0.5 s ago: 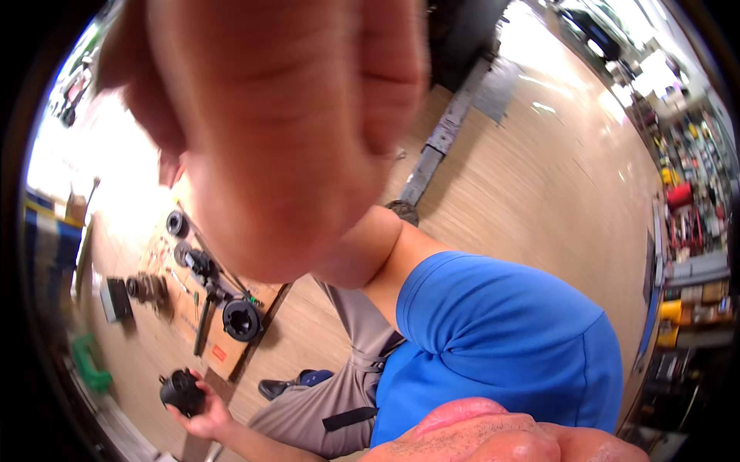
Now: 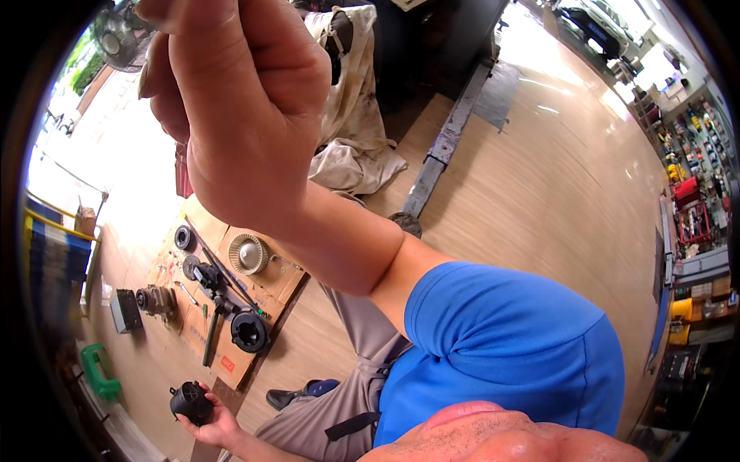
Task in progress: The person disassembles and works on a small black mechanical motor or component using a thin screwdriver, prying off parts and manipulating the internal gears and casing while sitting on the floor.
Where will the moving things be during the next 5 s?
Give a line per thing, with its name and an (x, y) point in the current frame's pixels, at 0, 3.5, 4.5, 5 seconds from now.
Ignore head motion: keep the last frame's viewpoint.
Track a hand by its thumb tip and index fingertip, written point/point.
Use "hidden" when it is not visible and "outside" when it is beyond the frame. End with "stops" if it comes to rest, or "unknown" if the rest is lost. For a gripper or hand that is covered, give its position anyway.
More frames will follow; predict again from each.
thin red-handled screwdriver: (183, 162) (165, 223) hidden hidden
left hand: (178, 411)/(179, 391) (186, 415)/(186, 401) (192, 405)/(193, 394) (192, 408)/(193, 397)
right hand: outside/(160, 58) (141, 230)/(130, 230) (248, 325)/(236, 323) (254, 330)/(243, 330)

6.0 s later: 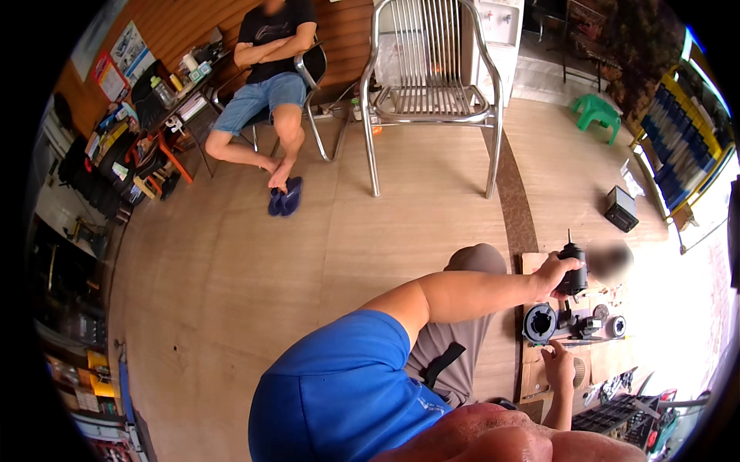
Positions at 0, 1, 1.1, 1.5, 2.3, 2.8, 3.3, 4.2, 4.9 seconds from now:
left hand: (581, 260)/(579, 263) (585, 269)/(579, 267) (585, 268)/(578, 266) (587, 268)/(578, 266) (587, 269)/(576, 264) (588, 268)/(578, 265) (587, 268)/(577, 265) (584, 268)/(580, 267) (583, 265)/(581, 281)

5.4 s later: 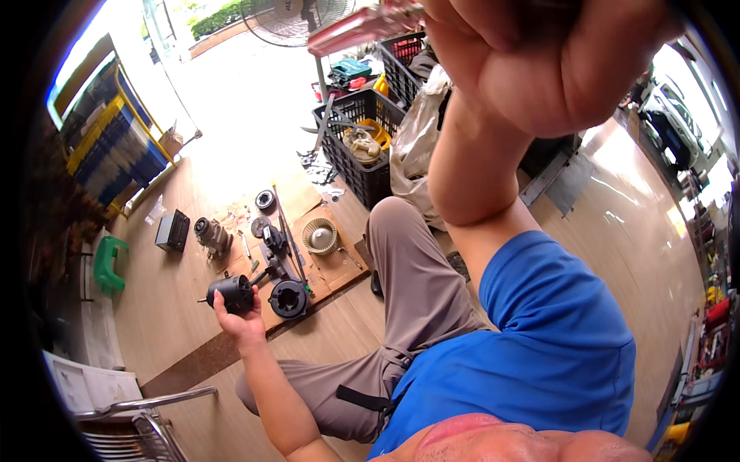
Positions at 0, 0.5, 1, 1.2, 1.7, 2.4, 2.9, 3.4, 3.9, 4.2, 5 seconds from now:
black cylindrical electric motor: (231, 295) (231, 300) (231, 296) (225, 302) (230, 297) (234, 295) (233, 295) (233, 298) (236, 299) (239, 291) (227, 311)
thin red-handled screwdriver: (387, 18) (535, 14) (333, 7) (300, 82) (290, 189) hidden hidden hidden hidden (339, 264) (302, 293)
left hand: (217, 291)/(229, 281) (219, 293)/(232, 284) (210, 298)/(223, 288) (210, 297)/(223, 288) (213, 293)/(227, 286) (218, 289)/(232, 282) (218, 289)/(232, 282) (219, 292)/(231, 285) (222, 293)/(234, 286) (227, 286)/(235, 279) (212, 313)/(225, 297)
right hand: (471, 38)/(471, 32) (535, 62)/(536, 60) outside (251, 47)/(229, 57) (269, 207)/(265, 206) (275, 249)/(279, 254) (285, 247)/(288, 257) (284, 259)/(285, 262) (283, 255)/(287, 261) (293, 252)/(290, 253) (259, 297)/(260, 304)

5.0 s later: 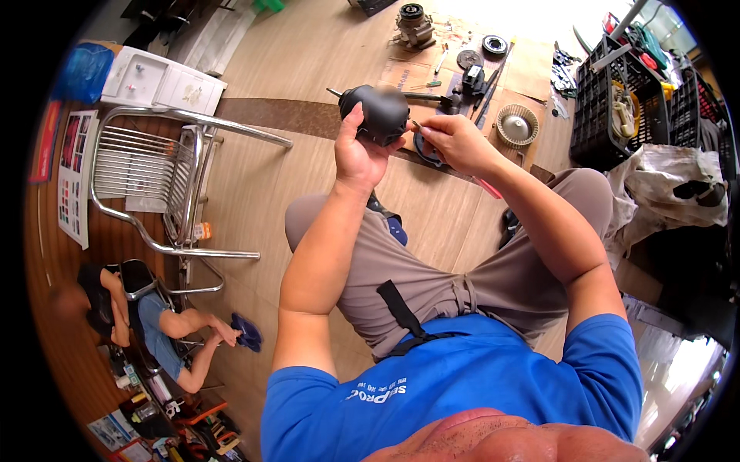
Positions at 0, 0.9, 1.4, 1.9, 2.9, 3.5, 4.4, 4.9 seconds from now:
black cylindrical electric motor: (373, 114) (388, 117) (400, 109) stops
thin red-handled screwdriver: (465, 167) (464, 167) (457, 152) (453, 157) stops
left hand: (355, 104)/(385, 97) (391, 114)/(377, 94) (408, 109)/(381, 93) stops
right hand: (421, 128)/(414, 134) (433, 128)/(433, 136) (435, 127)/(432, 126) stops

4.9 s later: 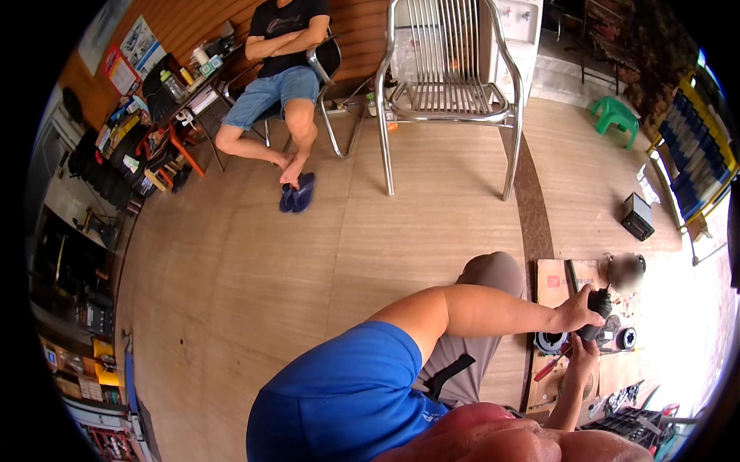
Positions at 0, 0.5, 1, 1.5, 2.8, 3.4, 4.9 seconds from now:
black cylindrical electric motor: (594, 314) (596, 314) (595, 311) (595, 309) (588, 295) (590, 265) (579, 276)
thin red-handled screwdriver: (557, 359) (559, 362) (561, 371) (561, 370) (564, 364) (606, 358) hidden
left hand: (599, 323)/(595, 292) (599, 322)/(596, 293) (600, 318)/(596, 291) (601, 317)/(594, 291) (600, 295)/(586, 281) (598, 253)/(587, 259) (589, 267)/(585, 272)
right hand: (578, 333)/(576, 333) (577, 334)/(578, 333) (583, 333)/(578, 336) (585, 331)/(578, 335) (587, 325)/(579, 334) (616, 330)/(611, 332) (558, 361)/(559, 363)

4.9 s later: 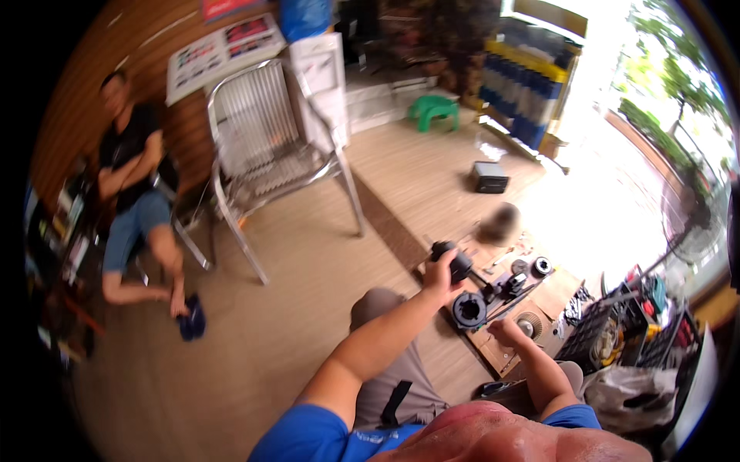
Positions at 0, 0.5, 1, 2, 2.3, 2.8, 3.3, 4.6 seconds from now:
black cylindrical electric motor: (452, 261) (468, 267) (464, 265) (464, 258) (465, 258) (463, 259) stops
left hand: (455, 249)/(456, 255) (474, 256)/(469, 259) (470, 252)/(463, 258) stops
right hand: (489, 330)/(492, 330) (496, 331)/(497, 332) (495, 330)/(497, 331) (500, 339)/(502, 341) (500, 342)/(502, 344) (495, 339)/(499, 343) (497, 328)/(500, 331) (495, 331)/(497, 333)

